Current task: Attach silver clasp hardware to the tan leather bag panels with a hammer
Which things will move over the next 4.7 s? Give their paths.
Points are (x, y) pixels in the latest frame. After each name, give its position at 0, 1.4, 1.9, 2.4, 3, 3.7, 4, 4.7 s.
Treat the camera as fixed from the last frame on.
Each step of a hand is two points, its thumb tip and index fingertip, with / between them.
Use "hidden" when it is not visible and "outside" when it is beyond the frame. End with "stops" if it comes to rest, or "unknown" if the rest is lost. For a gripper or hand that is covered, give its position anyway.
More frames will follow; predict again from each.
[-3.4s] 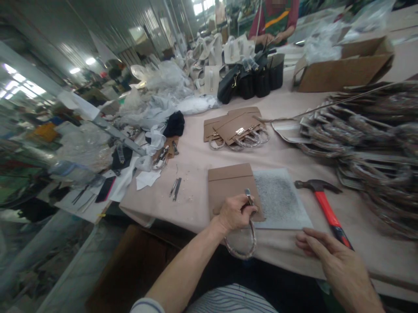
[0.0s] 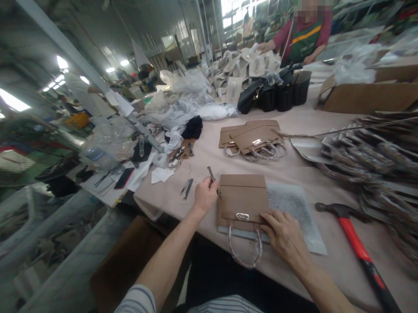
T-shaped metal pronged punch: (212, 177) (207, 193) stops
flat dark steel chisel: (189, 189) (189, 189) (189, 189) (191, 182) (204, 185) (227, 202) (230, 206) (232, 210)
left hand: (218, 183)/(219, 185) (225, 225)/(231, 227) (206, 194)/(206, 189) (192, 189)/(189, 187) (208, 185)/(205, 187) (233, 207)/(229, 202) (236, 210)/(235, 208) (236, 214)/(239, 212)
right hand: (263, 222)/(259, 216) (273, 229)/(257, 226) (256, 227)/(258, 217) unknown

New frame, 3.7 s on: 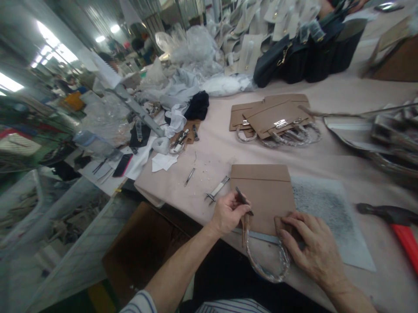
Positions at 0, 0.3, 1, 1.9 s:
flat dark steel chisel: (243, 200) (247, 205) (250, 211) (250, 208)
left hand: (251, 207)/(245, 200) (256, 212)/(253, 208) (255, 216)/(258, 213) (255, 214)/(258, 212)

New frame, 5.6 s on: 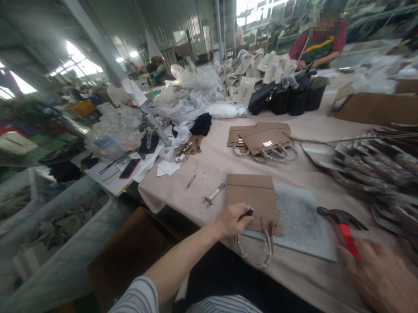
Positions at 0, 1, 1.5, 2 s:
flat dark steel chisel: (249, 212) (242, 206) (245, 208) (248, 208)
left hand: (252, 219)/(253, 215) (248, 211)/(249, 212) (251, 213)/(253, 213) (253, 214)/(255, 215)
right hand: (336, 240)/(341, 242) (263, 225)/(263, 214) stops

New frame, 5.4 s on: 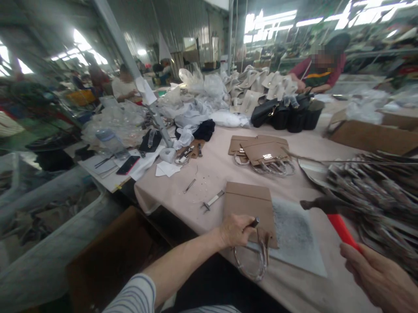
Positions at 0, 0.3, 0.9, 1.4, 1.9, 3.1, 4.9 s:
red-handled claw hammer: (344, 233) (346, 252) (348, 256) (348, 256) (348, 256) (348, 256) hidden
flat dark steel chisel: (253, 224) (252, 224) (214, 182) (208, 187) (202, 190) stops
thin silver hole punch: (190, 186) (190, 186) (190, 186) (190, 186) (192, 180) (246, 216) (250, 221)
left hand: (253, 230)/(255, 228) (256, 231)/(254, 228) (218, 186)/(217, 189) (210, 194)/(208, 193) (194, 184)/(191, 183) (249, 218)/(249, 223) (251, 227)/(254, 227)
right hand: (340, 247)/(346, 266) (331, 246)/(333, 249) (257, 238)/(258, 221) stops

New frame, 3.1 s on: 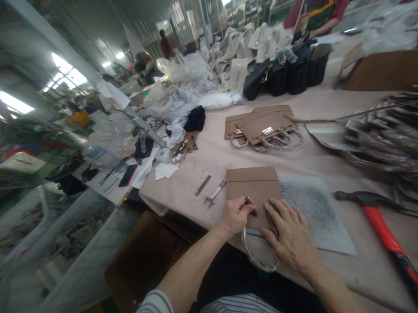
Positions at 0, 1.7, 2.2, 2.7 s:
red-handled claw hammer: (381, 229) hidden hidden (373, 216)
thin silver hole punch: (250, 203) (258, 207) stops
left hand: (253, 205)/(255, 210) (258, 214)/(262, 213) stops

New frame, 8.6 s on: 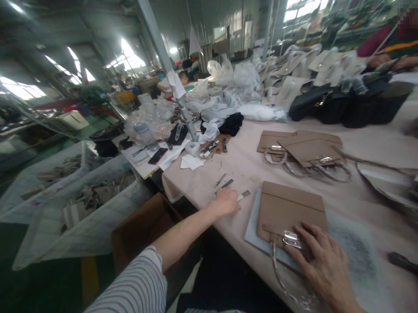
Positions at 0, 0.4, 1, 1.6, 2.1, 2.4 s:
T-shaped metal pronged punch: (241, 197) (241, 199) (256, 210) (258, 207) (260, 210) (262, 214)
left hand: (242, 209)/(236, 201) (238, 205)/(235, 204) (267, 218)/(265, 215) (269, 217)/(267, 216) (269, 219)/(268, 217) (270, 222)/(270, 219)

